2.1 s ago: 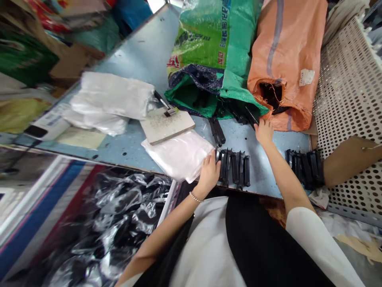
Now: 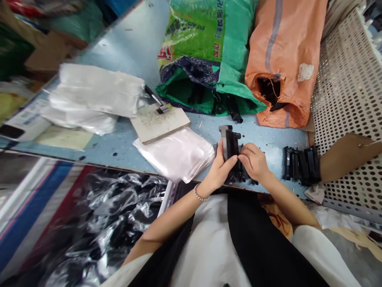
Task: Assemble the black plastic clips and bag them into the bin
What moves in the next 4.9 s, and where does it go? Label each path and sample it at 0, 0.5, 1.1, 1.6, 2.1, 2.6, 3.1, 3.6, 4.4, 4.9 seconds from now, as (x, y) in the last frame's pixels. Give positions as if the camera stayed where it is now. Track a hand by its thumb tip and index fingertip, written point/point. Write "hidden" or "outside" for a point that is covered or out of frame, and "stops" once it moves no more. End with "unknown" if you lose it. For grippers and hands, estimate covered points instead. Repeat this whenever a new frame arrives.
black plastic clip: (233, 147) (228, 153) (203, 158) (229, 156) (200, 170) (198, 169) (145, 217) hidden hidden hidden
black plastic clip: (226, 144) (222, 148) (195, 158) (220, 159) (185, 178) (182, 178) (131, 226) hidden hidden hidden
pair of black plastic clips: hidden hidden (213, 160) (213, 160) (213, 160) (213, 160) (213, 160) (218, 160) (204, 175) (187, 165)
small clear plastic bag: hidden hidden hidden (183, 156) (182, 158) (177, 159) (153, 213) hidden hidden hidden
small clear plastic bag: hidden hidden hidden hidden hidden hidden hidden (180, 154) (187, 157) (194, 163)
left hand: (233, 153)/(225, 135) (228, 156)/(217, 134) (197, 162)/(192, 148) (183, 164)/(185, 167) (175, 158)/(175, 156) (169, 167)/(179, 152) (140, 219)/(151, 205) (148, 214)/(150, 218) (182, 157)/(180, 156) (197, 197)/(206, 184)
right hand: (238, 156)/(237, 158) (235, 144)/(234, 157) (207, 181)/(208, 163) (230, 170)/(231, 161) (212, 175)/(200, 183) (205, 172)/(194, 180) (195, 186)/(194, 181) (218, 175)/(223, 162) (216, 188)/(206, 185) (200, 180)/(199, 181)

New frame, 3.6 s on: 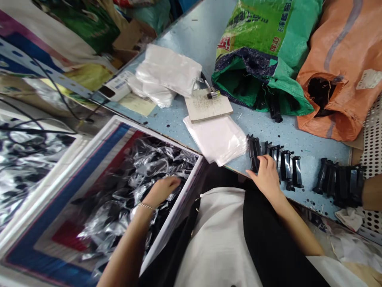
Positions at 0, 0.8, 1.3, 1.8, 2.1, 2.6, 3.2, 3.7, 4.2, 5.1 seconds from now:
pair of black plastic clips: (254, 153) (244, 162) (234, 149) (181, 180) hidden hidden hidden hidden hidden hidden
pair of black plastic clips: (272, 155) (272, 155) (272, 155) (272, 155) (268, 159) (240, 162) (232, 150) (189, 165) hidden hidden
pair of black plastic clips: (285, 166) (285, 166) (285, 166) (285, 166) (285, 166) (285, 166) (285, 166) (283, 161) (270, 162) (234, 159)
small clear plastic bag: (220, 140) (224, 144) (235, 150) (180, 178) hidden hidden hidden hidden hidden hidden
small clear plastic bag: hidden hidden hidden (220, 139) (222, 140) (225, 144) (233, 150) (187, 164) hidden hidden
left hand: (181, 184)/(182, 188) (221, 143)/(220, 141) (233, 181)/(248, 170) (188, 183)/(185, 188) (225, 152)/(227, 153) (223, 146)/(220, 144) (236, 181)/(249, 169) (193, 165)/(193, 165) (225, 144)/(222, 145) (215, 140)/(219, 140)
right hand: (249, 168)/(256, 157) (251, 178)/(241, 173) (237, 167)/(235, 167) (263, 170)/(272, 157) (261, 174)/(268, 158) (251, 171)/(238, 173) (233, 179)/(231, 166) (278, 171)/(287, 161) (270, 176)/(268, 168) (241, 165)/(232, 169)

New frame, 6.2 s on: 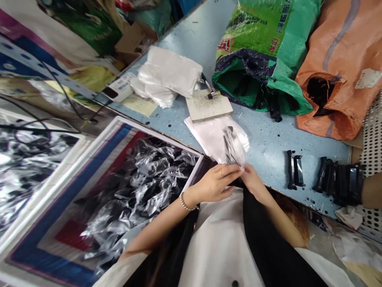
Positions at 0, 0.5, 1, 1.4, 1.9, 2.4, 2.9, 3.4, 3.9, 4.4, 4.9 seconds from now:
pair of black plastic clips: (233, 147) (150, 159) hidden hidden hidden hidden hidden hidden hidden hidden hidden
pair of black plastic clips: (295, 170) (295, 170) (295, 167) (285, 165) (239, 157) (225, 149) (122, 162) hidden hidden hidden hidden
black plastic clip: hidden hidden hidden hidden (273, 107) (273, 107) (273, 107) (281, 105) (285, 133) (290, 133) (286, 147)
small clear plastic bag: (235, 148) (154, 161) hidden hidden hidden hidden hidden hidden hidden hidden hidden
small clear plastic bag: hidden hidden (222, 139) (224, 140) (227, 141) (229, 150) (127, 161) hidden hidden hidden hidden
left hand: (233, 182)/(244, 169) (158, 158)/(154, 159) (166, 135)/(171, 136) (229, 148)/(225, 149) (221, 145)/(229, 141) (234, 182)/(243, 167) (133, 157)/(125, 158) (238, 146)/(239, 144) (281, 139)/(278, 133) (283, 133)/(278, 138) (278, 143)/(277, 150)
right hand: (234, 166)/(233, 166) (255, 169)/(251, 164) (285, 176)/(301, 170) (284, 176)/(282, 173) (247, 160)/(234, 166) (236, 190)/(231, 167) (242, 179)/(238, 173) (275, 112)/(281, 111) (298, 145)/(286, 144) (282, 156)/(274, 156) (271, 168)/(272, 163)

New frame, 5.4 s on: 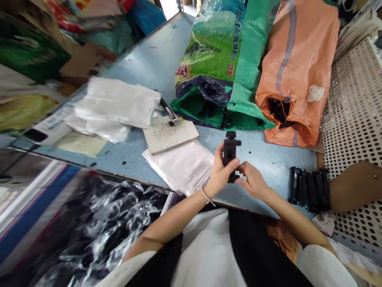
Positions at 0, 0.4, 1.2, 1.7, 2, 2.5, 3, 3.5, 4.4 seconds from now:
black plastic clip: (230, 157) (229, 160) (248, 182) stops
black plastic clip: hidden hidden (227, 163) (221, 156) (239, 178) (239, 178) hidden hidden hidden
black plastic clip: hidden hidden hidden hidden hidden (230, 157) (232, 169) (228, 174) (234, 186)
left hand: (240, 161)/(232, 148) (232, 154)/(228, 145) (232, 158)/(228, 146) (223, 147)/(222, 141) (235, 171)/(237, 159) (237, 152)/(226, 138) (241, 173)/(233, 160) (234, 165)/(233, 168) (220, 164)/(217, 153)
right hand: (236, 175)/(233, 174) (236, 144)/(234, 154) (238, 149)/(240, 154) (226, 172)/(230, 180) unknown

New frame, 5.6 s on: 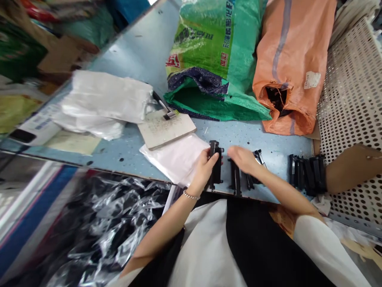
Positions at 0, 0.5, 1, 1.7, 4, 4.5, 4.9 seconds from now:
black plastic clip: (215, 163) (229, 168) (227, 168) hidden hidden hidden hidden
black plastic clip: hidden hidden (227, 110) (220, 182) (203, 180) (202, 180) (225, 172)
left hand: (219, 153)/(216, 150) (229, 159)/(229, 147) (222, 153)/(220, 144) (228, 170)/(229, 175) (206, 168)/(210, 163) (207, 168)/(211, 166) (227, 162)/(225, 164)

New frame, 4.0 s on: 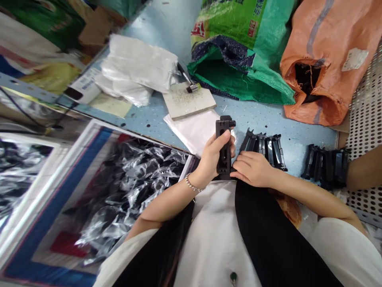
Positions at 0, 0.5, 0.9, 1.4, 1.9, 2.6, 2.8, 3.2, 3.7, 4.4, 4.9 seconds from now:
black plastic clip: (224, 147) (222, 148) (241, 150) (231, 169) (240, 139) (227, 152) (223, 155) (218, 136) (140, 172) hidden hidden
pair of black plastic clips: (248, 143) (248, 143) (248, 143) (248, 143) (248, 143) (248, 143) (248, 143) (248, 143) (248, 143) (249, 128) (216, 141)
small clear plastic bag: hidden hidden hidden (208, 130) (203, 131) (201, 134) (202, 138) (211, 132) (132, 161) hidden hidden
small clear plastic bag: hidden hidden hidden hidden hidden hidden hidden hidden (229, 119) (229, 110) (195, 139)
left hand: (230, 133)/(233, 133) (231, 133)/(232, 136) (245, 139)/(241, 143) (243, 152)/(245, 173) (208, 145)/(207, 147) (205, 140)/(199, 137) (197, 136)/(199, 137) (209, 158)/(223, 145) (146, 178)/(151, 172) (220, 112)/(225, 114) (181, 141)/(189, 141)
right hand: (229, 176)/(236, 175) (231, 172)/(234, 175) (263, 154)/(274, 142) (250, 165)/(245, 147) (244, 157)/(245, 152) (233, 158)/(222, 166) (231, 157)/(221, 168) (225, 146)/(220, 157) (235, 147)/(235, 140) (241, 141)/(252, 126) (228, 153)/(226, 137)

